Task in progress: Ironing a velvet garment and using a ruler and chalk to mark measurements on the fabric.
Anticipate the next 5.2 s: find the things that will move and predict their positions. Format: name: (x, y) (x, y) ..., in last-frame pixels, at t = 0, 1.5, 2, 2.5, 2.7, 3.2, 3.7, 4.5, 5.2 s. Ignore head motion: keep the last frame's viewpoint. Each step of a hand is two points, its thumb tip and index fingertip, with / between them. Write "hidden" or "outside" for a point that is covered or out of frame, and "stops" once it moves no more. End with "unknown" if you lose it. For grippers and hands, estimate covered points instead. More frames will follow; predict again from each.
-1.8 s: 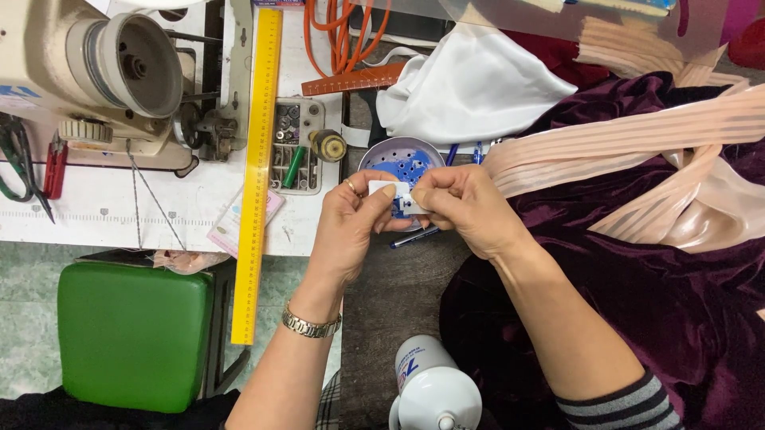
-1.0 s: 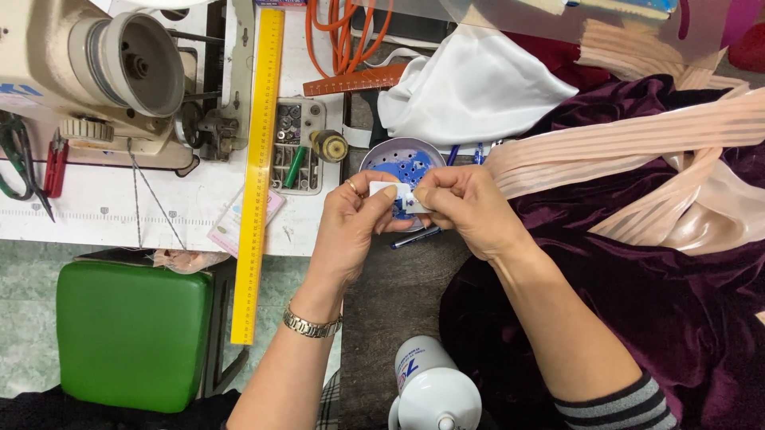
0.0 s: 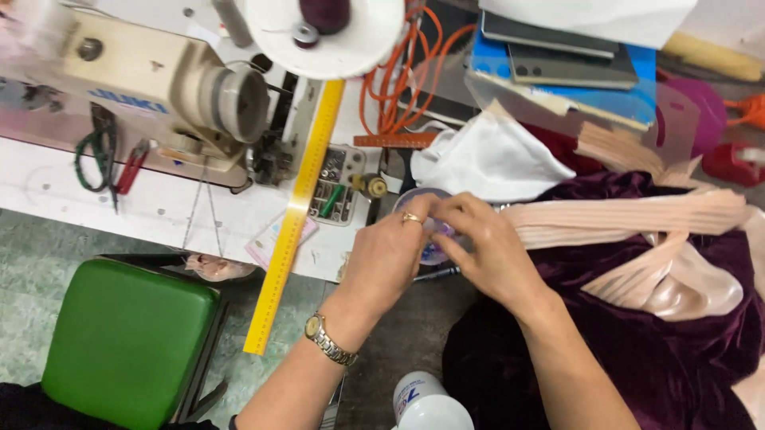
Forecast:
long yellow ruler: (295, 215) hidden hidden outside outside outside outside outside outside
burgundy velvet dress with peach bow: (622, 311) (622, 311) (622, 311) (622, 311) (622, 311) (622, 311) (622, 311) outside outside
right hand: (436, 237)/(425, 212) outside outside outside outside outside outside outside outside

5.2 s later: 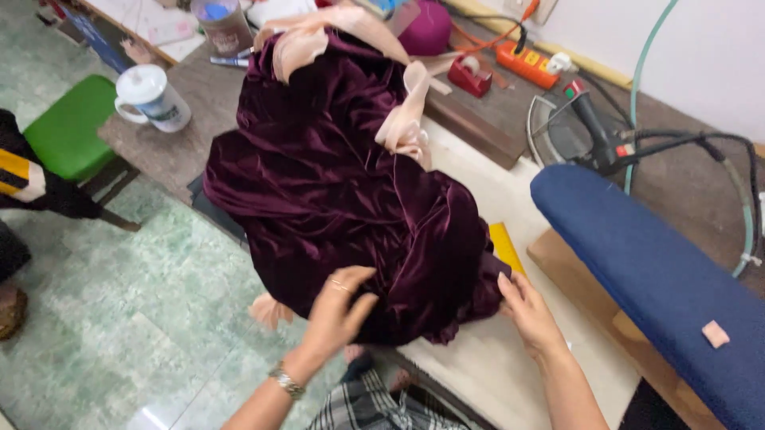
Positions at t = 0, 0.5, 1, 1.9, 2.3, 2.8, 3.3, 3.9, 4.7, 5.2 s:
burgundy velvet dress with peach bow: (353, 203) (352, 197) (350, 201) (353, 198) (346, 200) (355, 199) (350, 201) (351, 197) (396, 195) (421, 175)
left hand: (376, 294)/(375, 267) (379, 140)/(381, 138) (384, 153)/(368, 150) (340, 225)/(337, 211) (312, 180)/(315, 172) (272, 181)/(274, 165) (368, 267)/(367, 261) (386, 282)/(392, 273) (383, 268)/(355, 253) (300, 126)/(295, 111)
right hand: (499, 277)/(489, 269) (496, 276)/(497, 272) (486, 302)/(491, 285) (509, 262)/(502, 261) (425, 297)/(422, 264) (533, 255)/(534, 247) (495, 260)/(514, 239) (408, 301)/(425, 244) (685, 215)/(665, 184) (710, 286)/(689, 242)

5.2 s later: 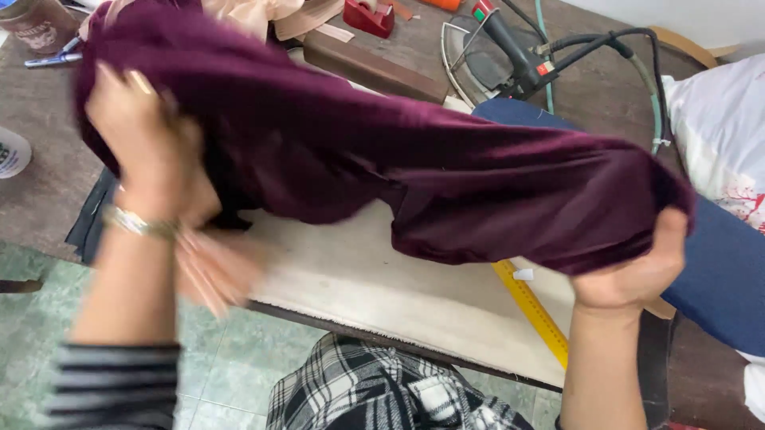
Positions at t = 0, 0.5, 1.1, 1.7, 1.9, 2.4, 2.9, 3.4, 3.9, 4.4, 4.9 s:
burgundy velvet dress with peach bow: (347, 149) (347, 128) (315, 120) (313, 153) (311, 148) (309, 116) (314, 123) (307, 120) (273, 103) (286, 99) (298, 183)
left hand: (177, 132)/(160, 115) (313, 84)/(309, 61) (346, 200)/(330, 181) (253, 269)/(244, 252) (319, 209)/(296, 197) (291, 106)/(282, 107) (374, 271)/(379, 240) (259, 210)/(264, 186) (150, 36)/(173, 47) (138, 101)/(161, 81) (180, 319)/(197, 295)
right hand: (665, 214)/(636, 167) (515, 214)/(486, 200) (522, 138)/(468, 108) (490, 246)/(495, 238) (393, 202)/(406, 174) (394, 87)/(394, 81) (436, 265)/(427, 243) (510, 200)/(496, 186) (433, 101)/(426, 95) unknown

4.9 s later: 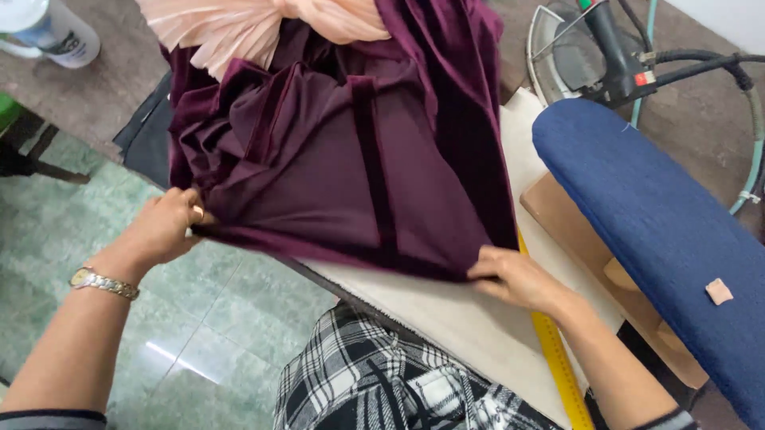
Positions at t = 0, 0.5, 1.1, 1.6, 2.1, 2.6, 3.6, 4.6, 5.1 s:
burgundy velvet dress with peach bow: (341, 137) (336, 159) (313, 116) (315, 113) (325, 108) (314, 108) (314, 65) (320, 117) (322, 114)
left hand: (197, 240)/(218, 223) (276, 184)/(245, 163) (243, 87)/(219, 46) (282, 168)/(281, 159) (291, 137)/(315, 96) (254, 94)/(271, 83) (232, 138)/(242, 124) (223, 168)/(233, 158) (316, 182)/(320, 163)
right hand: (473, 284)/(465, 276) (406, 182)/(422, 157) (421, 140)/(434, 121) (434, 178)/(444, 176) (451, 261)/(460, 262) (394, 87)/(393, 54) (408, 201)/(393, 183) (382, 213)/(380, 213) (366, 142)/(372, 136)

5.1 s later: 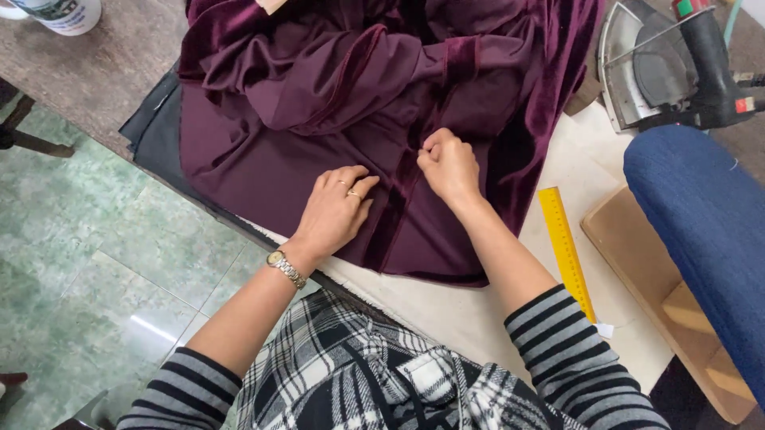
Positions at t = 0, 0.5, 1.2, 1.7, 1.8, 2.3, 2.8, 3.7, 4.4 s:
white tailor's chalk: (604, 330) (604, 330) (610, 333) (624, 356) (622, 364) (647, 406) (448, 374) (441, 205) (410, 221)
long yellow ruler: (574, 277) (574, 277) (574, 277) outside outside outside (275, 390) (331, 337) (338, 331)
burgundy velvet dress with peach bow: (377, 119) (400, 150) stops
left hand: (368, 200)/(375, 178) (387, 216)/(389, 178) (511, 345)/(520, 309) (595, 385)/(572, 356) (604, 393)/(579, 364) (610, 415)/(591, 383) outside/(319, 377) (350, 312)/(339, 282) (359, 309)/(350, 280)
right hand: (422, 153)/(430, 146) (433, 235)/(441, 229) (618, 343)/(626, 330) (617, 363)/(625, 361) (621, 370)/(626, 370) (641, 410)/(650, 410) (457, 379)/(460, 369) (441, 217)/(434, 196) (411, 220)/(406, 216)

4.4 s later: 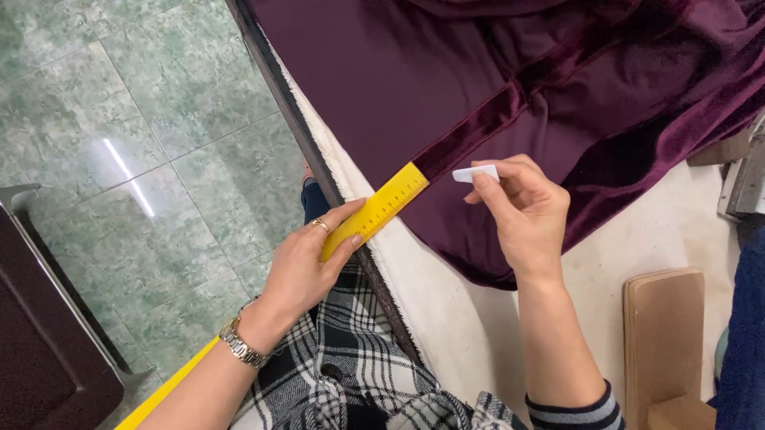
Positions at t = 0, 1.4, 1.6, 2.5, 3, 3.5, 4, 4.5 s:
white tailor's chalk: (475, 174) (446, 192) (466, 173) (433, 140) (402, 135) (410, 147) (408, 105) (394, 104)
long yellow ruler: (325, 248) (335, 251) (294, 230) (235, 288) (232, 290) (232, 289) (210, 261) (209, 262)
left hand: (354, 241)/(362, 203) (354, 244)/(361, 207) (329, 222)/(333, 181) (330, 217)/(341, 182) (332, 220)/(341, 186) (331, 217)/(341, 182) (311, 184)/(323, 151) (311, 185)/(323, 151)
right hand: (478, 174)/(475, 165) (450, 193)/(445, 191) (471, 182)/(465, 178) (444, 149)/(440, 141) (416, 144)/(411, 139) (425, 153)/(421, 151) (425, 116)/(419, 110) (412, 116)/(407, 111)

